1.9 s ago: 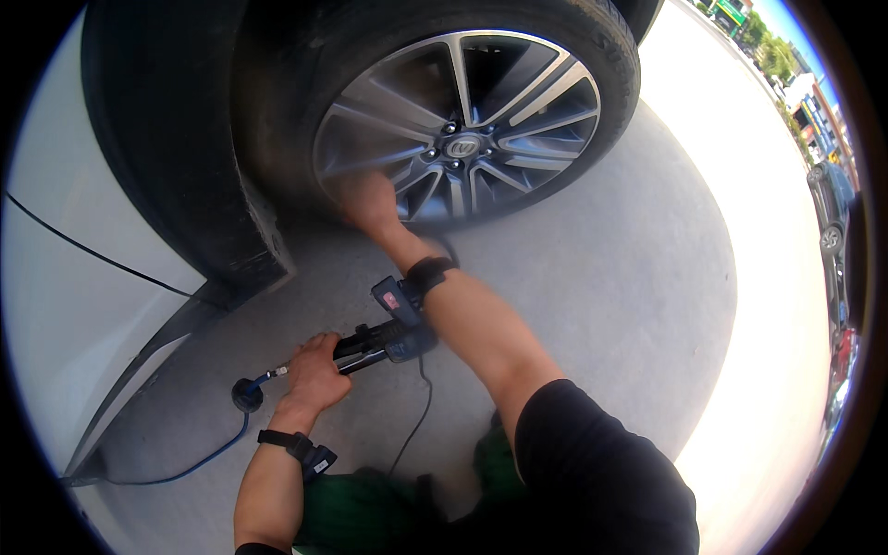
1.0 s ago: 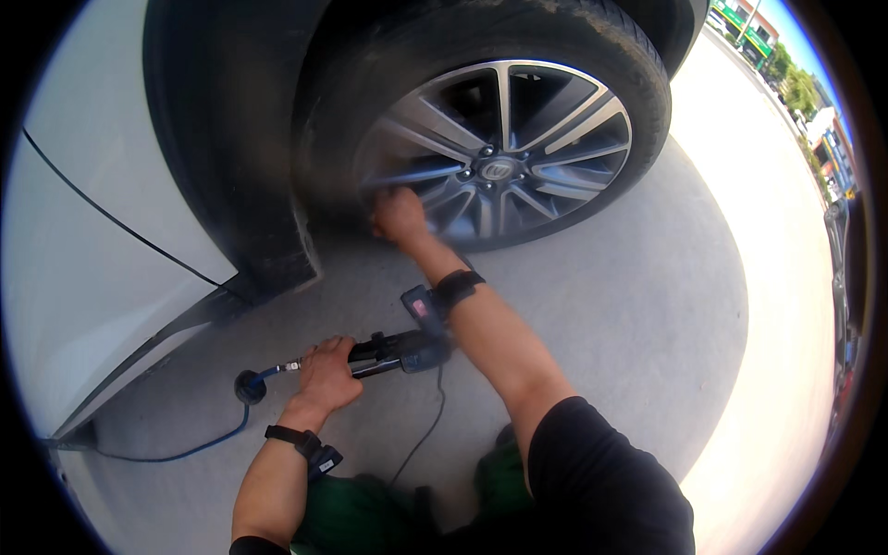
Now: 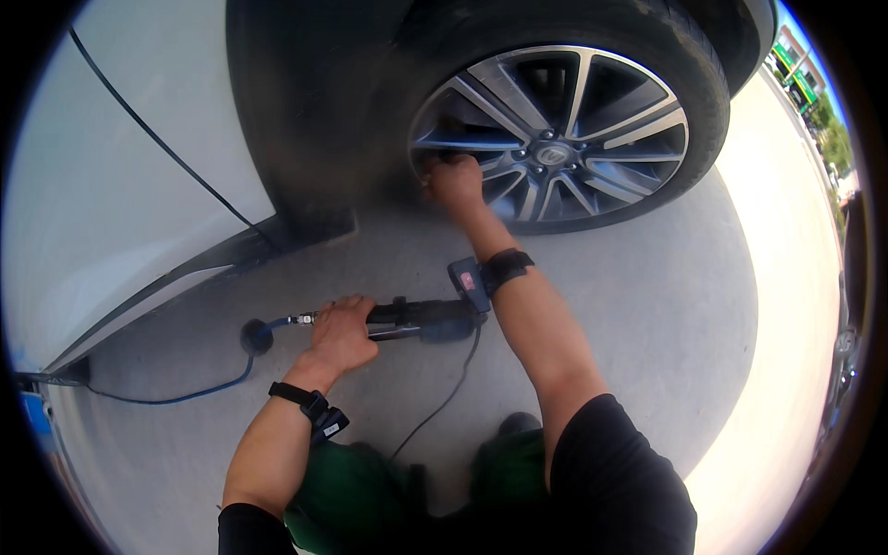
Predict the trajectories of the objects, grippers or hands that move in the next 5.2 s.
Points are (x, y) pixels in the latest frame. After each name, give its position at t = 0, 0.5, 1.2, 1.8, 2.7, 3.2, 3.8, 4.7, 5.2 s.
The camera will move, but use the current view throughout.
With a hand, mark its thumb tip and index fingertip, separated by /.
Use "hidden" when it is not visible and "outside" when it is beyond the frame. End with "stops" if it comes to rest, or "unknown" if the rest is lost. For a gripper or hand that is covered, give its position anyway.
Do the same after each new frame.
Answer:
blue digital tire inflator gauge with hose: (405, 321) (406, 323) (365, 334) (408, 324) (405, 314) (364, 356) (367, 354) (390, 339) (389, 333)
left hand: (362, 336)/(371, 311) (364, 335)/(372, 313) (324, 366)/(326, 342) (371, 360)/(369, 341) (369, 346)/(368, 327) (329, 395)/(327, 364) (335, 394)/(332, 364) (374, 373)/(365, 347) (371, 367)/(364, 340)
right hand: (431, 155)/(428, 174) (438, 150)/(434, 166) (459, 169)/(452, 191) (472, 151)/(464, 167) (498, 140)/(478, 149) (418, 168)/(408, 184) (411, 170)/(404, 184) (405, 139)/(398, 155) (403, 135)/(398, 155)

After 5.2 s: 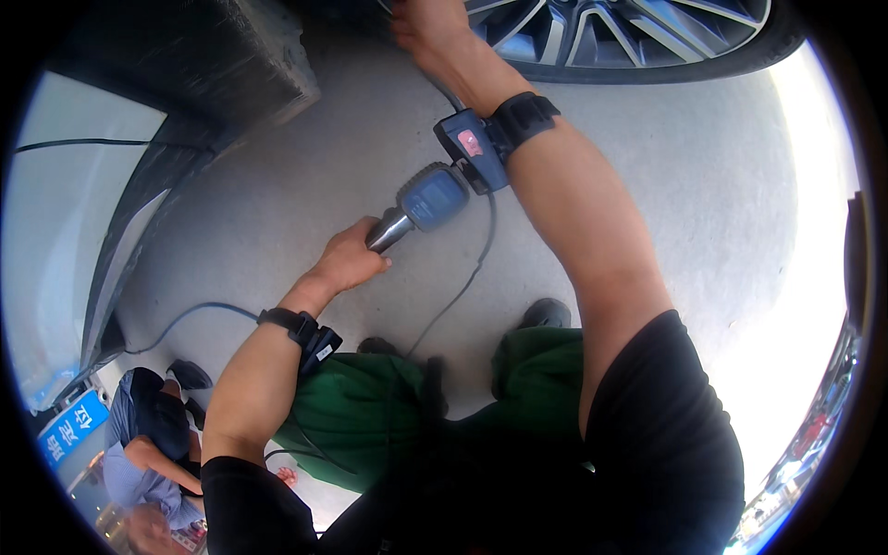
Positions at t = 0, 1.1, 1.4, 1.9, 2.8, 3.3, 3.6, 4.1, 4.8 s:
left hand: (386, 260)/(378, 225) (374, 252)/(375, 235) stops

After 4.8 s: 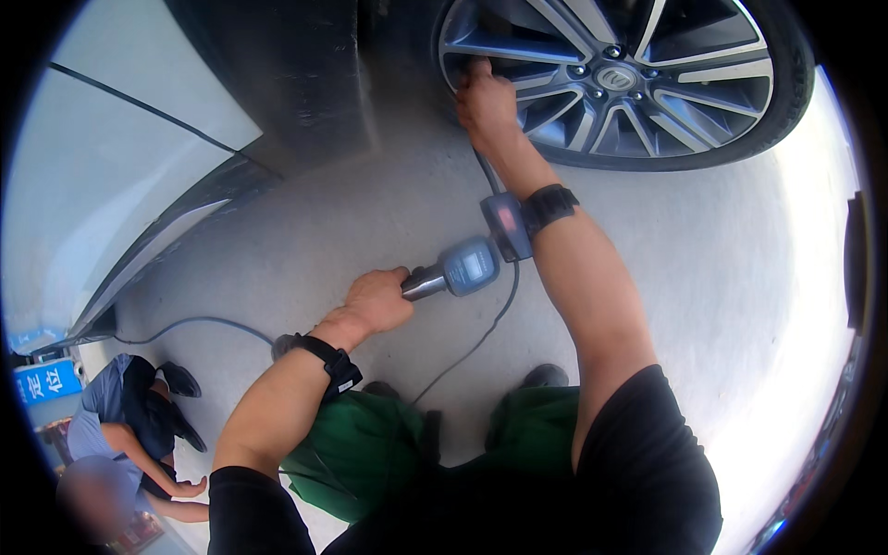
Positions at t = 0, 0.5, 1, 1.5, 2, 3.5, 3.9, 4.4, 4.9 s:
blue digital tire inflator gauge with hose: (444, 275) (431, 279) (418, 274) (421, 274) (441, 274) (444, 273) (442, 274) (437, 272) (434, 271)
left hand: (398, 301)/(406, 285) (394, 318)/(398, 302) (385, 304)/(391, 286) (385, 302)/(392, 283) (394, 298)/(399, 279) stops
right hand: (479, 56)/(467, 79) (474, 55)/(463, 79) (455, 82)/(458, 80) (462, 55)/(437, 68) (465, 57)/(451, 78) (476, 54)/(464, 80) (471, 55)/(458, 78) (460, 60)/(452, 74) (466, 51)/(448, 76)

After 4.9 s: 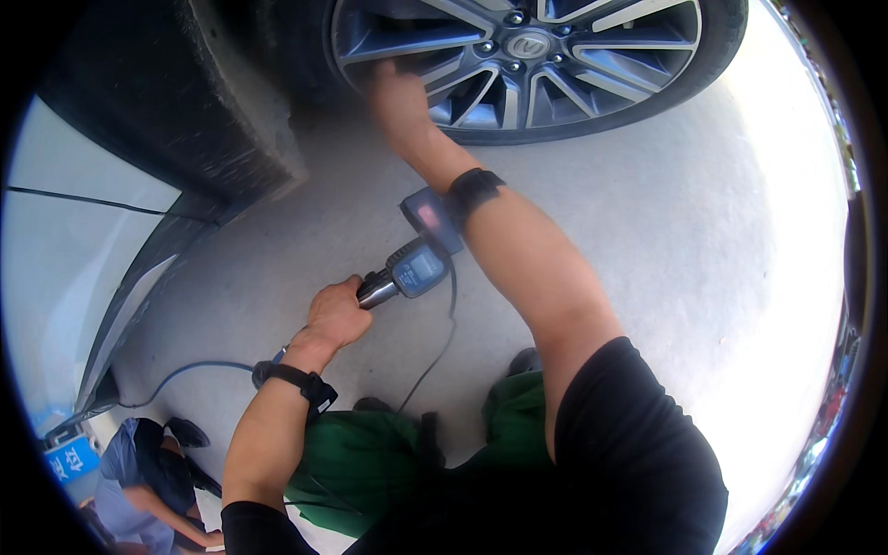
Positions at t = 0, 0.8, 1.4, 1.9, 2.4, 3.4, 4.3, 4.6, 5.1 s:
blue digital tire inflator gauge with hose: (394, 279) (394, 279) (391, 280) (383, 279) (382, 280) (399, 306) stops
left hand: (356, 311)/(361, 290) (355, 310)/(360, 289) (356, 318)/(358, 295) (358, 318)/(353, 288) (354, 316)/(354, 295) (362, 345)/(362, 328) (359, 345)/(360, 326) (362, 342)/(362, 329) (367, 339)/(369, 330)
right hand: (377, 58)/(368, 86) (378, 95)/(387, 76) (362, 92)/(372, 75) (375, 87)/(384, 82) (374, 63)/(367, 79) (392, 81)/(386, 95) (391, 66)/(398, 78) (393, 61)/(397, 84) (396, 56)/(414, 75)

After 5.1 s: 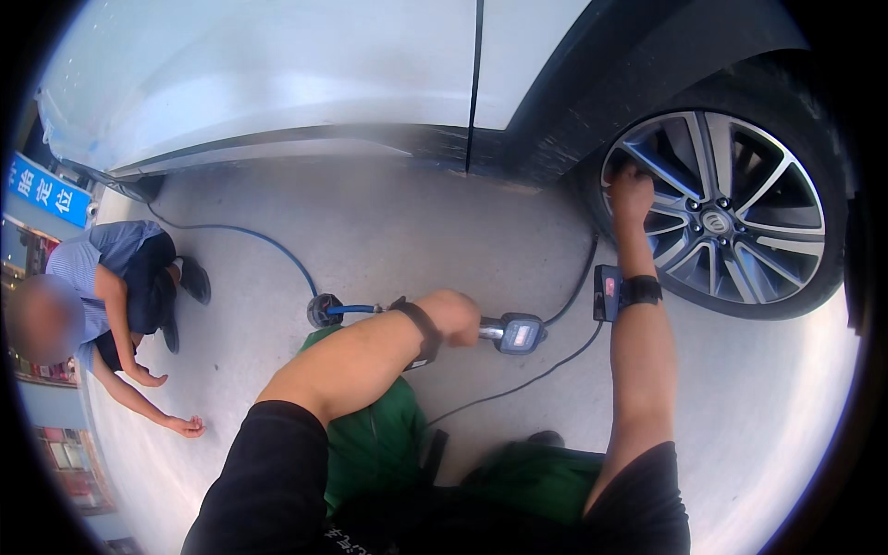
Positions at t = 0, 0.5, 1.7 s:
right hand: (625, 158)/(622, 179) (625, 160)/(627, 178) (596, 167)/(592, 175)

